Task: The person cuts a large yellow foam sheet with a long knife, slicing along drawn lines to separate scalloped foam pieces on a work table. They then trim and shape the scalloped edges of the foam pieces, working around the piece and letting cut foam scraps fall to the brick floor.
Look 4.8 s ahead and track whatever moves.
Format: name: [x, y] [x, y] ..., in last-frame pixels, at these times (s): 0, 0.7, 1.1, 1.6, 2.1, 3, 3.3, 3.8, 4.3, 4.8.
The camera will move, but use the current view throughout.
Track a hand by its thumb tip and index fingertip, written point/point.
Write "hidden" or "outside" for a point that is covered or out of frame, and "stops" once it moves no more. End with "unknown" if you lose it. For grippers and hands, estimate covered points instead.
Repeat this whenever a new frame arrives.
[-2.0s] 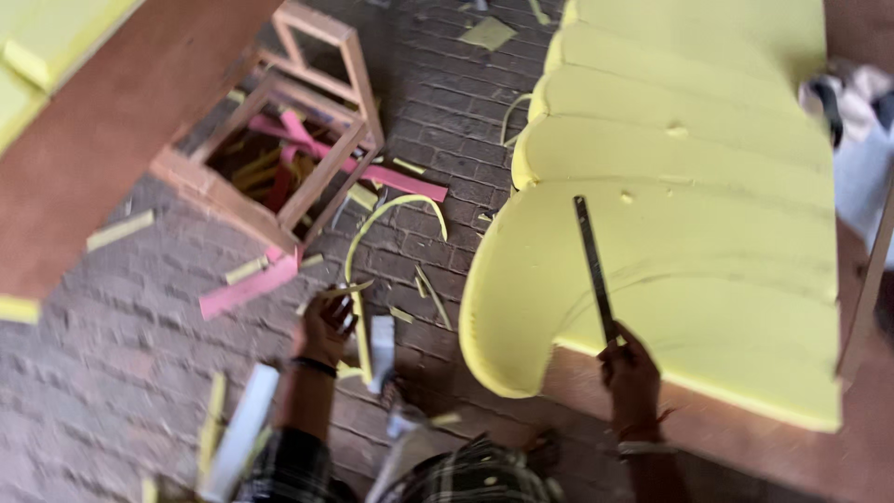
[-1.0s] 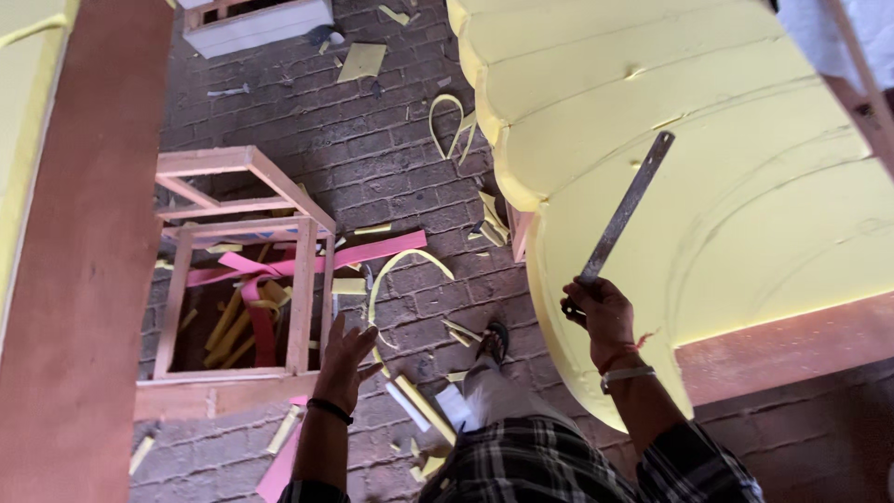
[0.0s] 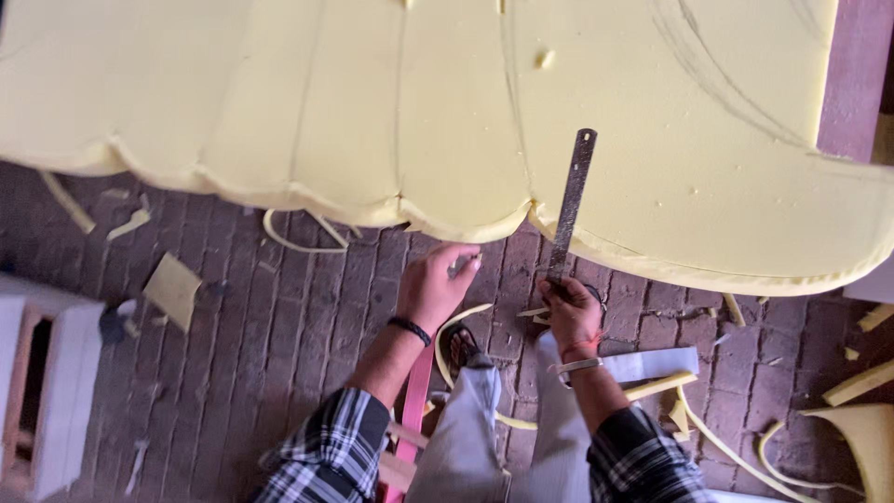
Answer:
long flat metal knife blade: [571, 204] [591, 195] [581, 196] [541, 240] [588, 184] [481, 165] [456, 175] [442, 179] [439, 183] [463, 182]
left hand: [479, 261]/[477, 248] [517, 187]/[511, 133] [513, 190]/[507, 139] [511, 190]/[505, 140] [512, 182]/[500, 134] [444, 235]/[420, 213] [433, 221]/[402, 209] [426, 223]/[402, 203] [426, 216]/[403, 202] [433, 216]/[404, 207]
right hand: [541, 270]/[543, 261] [535, 246]/[542, 239] [530, 253]/[535, 247] [520, 281]/[525, 276] [547, 279]/[547, 268] [563, 182]/[546, 165] [535, 188]/[513, 169] [516, 181]/[494, 163] [533, 187]/[508, 168] [539, 181]/[512, 163]

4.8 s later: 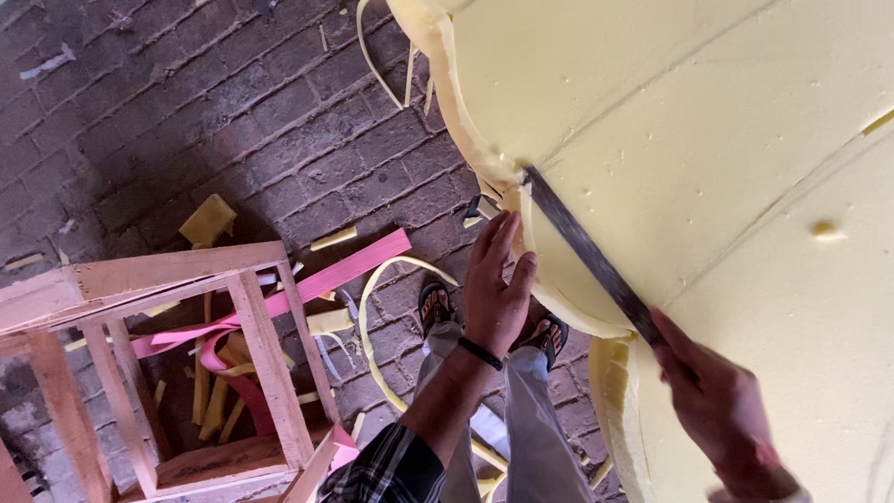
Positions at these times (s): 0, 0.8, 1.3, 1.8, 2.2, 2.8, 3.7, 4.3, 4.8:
long flat metal knife blade: [588, 251] [587, 214] [513, 146] [514, 150] [542, 177] [525, 179] [570, 252] [583, 292] [564, 265]
short yellow foam sliver: hidden hidden hidden hidden hidden hidden [517, 209] [514, 251] [491, 223]
left hand: [529, 256]/[513, 212] [521, 256]/[512, 217] [498, 205]/[462, 161] [503, 195]/[472, 153] [477, 207]/[459, 174] [496, 231]/[492, 208] [521, 270]/[514, 248] [507, 284]/[497, 275] [493, 260]/[458, 244]
right hand: [653, 346]/[653, 302] [668, 302]/[666, 265] [577, 232]/[576, 190] [588, 218]/[579, 177] [621, 243]/[608, 204] [631, 278]/[620, 235] [652, 338]/[643, 297] [708, 391]/[678, 338] [679, 349]/[652, 307]

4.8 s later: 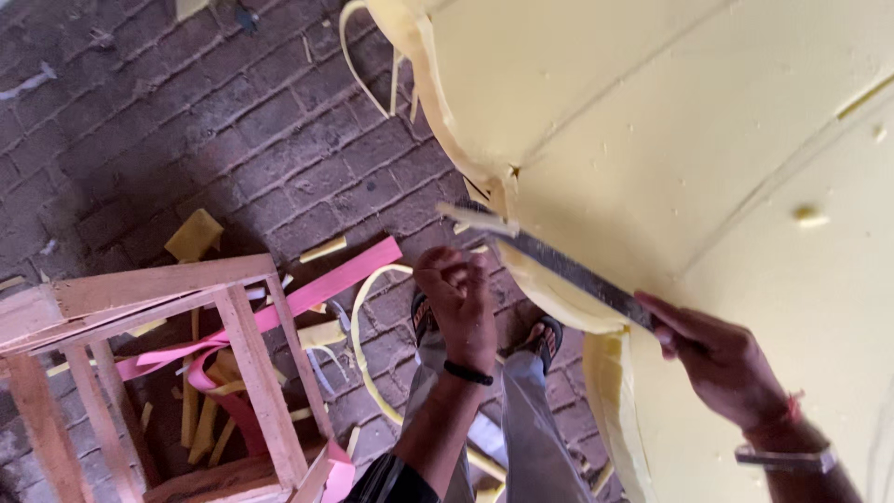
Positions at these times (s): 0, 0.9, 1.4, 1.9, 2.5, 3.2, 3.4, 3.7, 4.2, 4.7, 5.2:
long flat metal knife blade: [552, 260] [440, 193] [486, 42] [437, 31] [434, 56] [478, 102] [473, 118] [459, 87] [482, 163] [508, 208] [507, 106]
short yellow foam sliver: [476, 219] [312, 175] [301, 149] [313, 110] hidden hidden hidden hidden hidden hidden hidden
thin tapered yellow foam sliver: hidden hidden hidden hidden [387, 33] [391, 132] [399, 160] [398, 163] [391, 161] [384, 177] [401, 173]
left hand: [479, 256]/[444, 242] [354, 182]/[361, 184] [368, 167]/[339, 157] [449, 79]/[408, 53] [441, 104]/[419, 75] [426, 141]/[426, 120] [437, 165]/[440, 140] [438, 161]/[442, 138] [422, 155]/[429, 139] [409, 165]/[415, 149] [446, 152]/[435, 136]
right hand: [669, 339]/[640, 297] [550, 250]/[526, 214] [539, 138]/[540, 104] [507, 104]/[498, 59] [531, 149]/[512, 101] [527, 211]/[531, 168] [513, 219]/[519, 175] [509, 213]/[516, 172] [539, 256]/[539, 212] [583, 278]/[568, 233] [571, 212]/[573, 167]

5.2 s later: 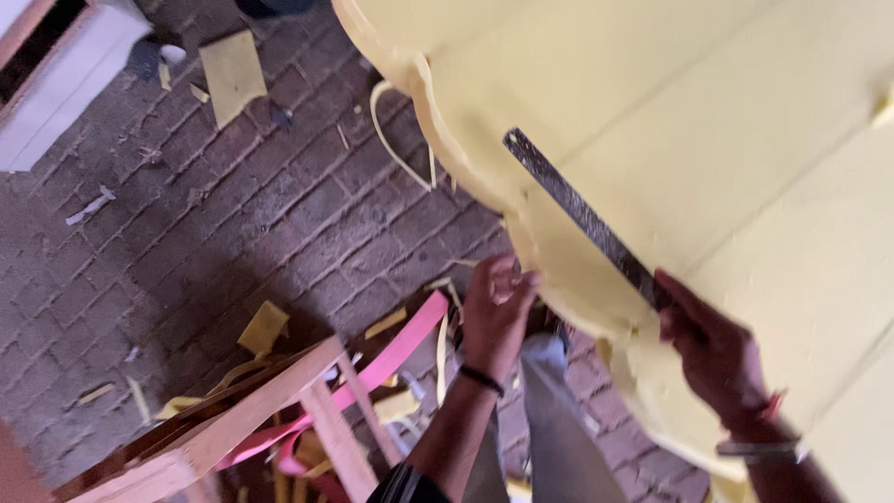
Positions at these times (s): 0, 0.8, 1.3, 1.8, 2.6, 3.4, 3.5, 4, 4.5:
long flat metal knife blade: [581, 212] [455, 72] [444, 64] [467, 101] [473, 135] [459, 30] [461, 13] outside [402, 4]
thin tapered yellow foam sliver: [465, 263] [385, 274] [385, 274] [385, 274] [385, 274] [385, 274] [385, 274] hidden hidden
left hand: [534, 277]/[514, 254] [459, 219]/[444, 193] [462, 225]/[456, 202] [464, 239]/[458, 214] [463, 255]/[457, 226] [432, 209]/[426, 186] [431, 191]/[424, 169] [377, 78]/[356, 50] [372, 50]/[364, 25]
right hand: [671, 318]/[666, 273] [517, 164]/[519, 129] [510, 175]/[516, 141] [520, 214]/[528, 180] [542, 232]/[541, 196] [511, 131]/[510, 89] [510, 112]/[511, 78] [421, 17]/outside [443, 79]/[443, 32]

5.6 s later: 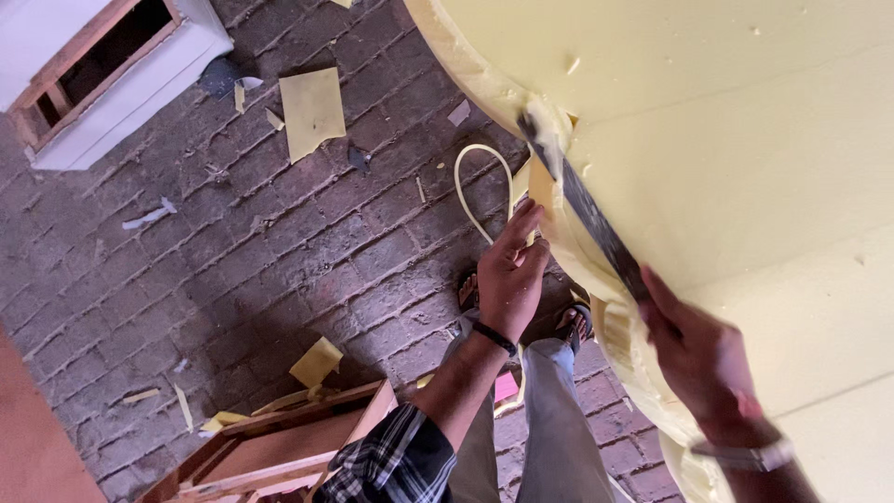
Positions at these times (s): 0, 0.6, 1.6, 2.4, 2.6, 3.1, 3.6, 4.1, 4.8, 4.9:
long flat metal knife blade: [584, 205] [598, 254] [578, 251] [671, 264] [671, 260] [659, 259] [673, 206] [518, 20] outside outside
bent yellow foam strip: [545, 123] [545, 123] [545, 123] [581, 135] [580, 130] [560, 132] [416, 110] [410, 154] [404, 198] [404, 198]
left hand: [542, 246]/[537, 209] [543, 262]/[535, 222] [521, 267]/[517, 251] [610, 319]/[626, 294] [601, 302]/[608, 301] [538, 215]/[537, 168] [387, 147]/[384, 139] [400, 134]/[389, 106] outside outside
right hand: [646, 319]/[651, 276] [664, 342]/[661, 299] [698, 334]/[675, 292] [749, 388]/[749, 350] [735, 375]/[737, 338] [738, 371]/[735, 336] [728, 315]/[729, 280] [586, 112]/[583, 78] outside [480, 3]/outside

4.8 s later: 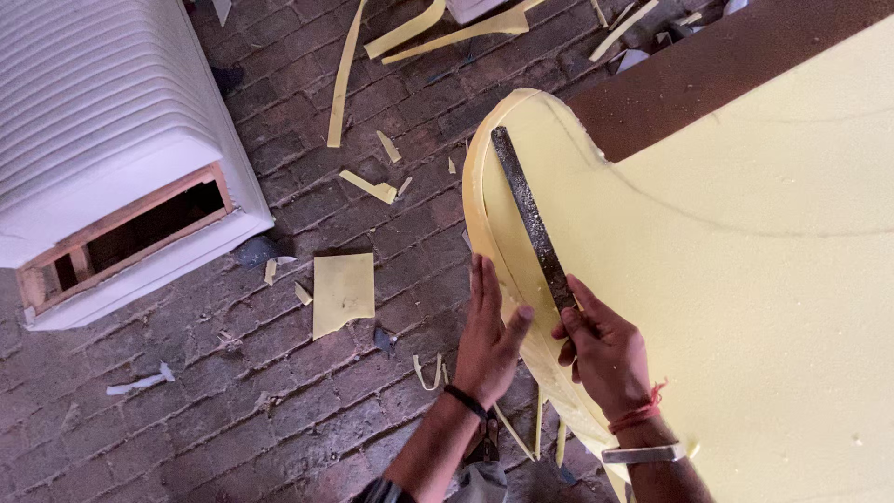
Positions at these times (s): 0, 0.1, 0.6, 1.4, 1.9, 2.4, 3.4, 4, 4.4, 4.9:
long flat metal knife blade: [531, 217] [524, 216] [505, 217] [498, 236] [531, 308] [565, 362] [568, 360] [552, 359] [573, 390] [626, 447]
left hand: [530, 307]/[480, 259] [519, 280]/[475, 237] [501, 257]/[474, 220] [509, 293]/[479, 253] [529, 333]/[488, 287] [555, 389]/[510, 332] [563, 410]/[523, 351] [570, 429]/[527, 364] [575, 456]/[538, 392] [530, 433]/[513, 395]
right hand: [567, 312]/[570, 278] [568, 320]/[566, 286] [564, 317]/[561, 282] [563, 337]/[560, 304] [613, 404]/[600, 360] [653, 455]/[642, 411] [648, 451]/[640, 408] [656, 456]/[644, 419] [699, 494]/[677, 451] outside/[718, 490]

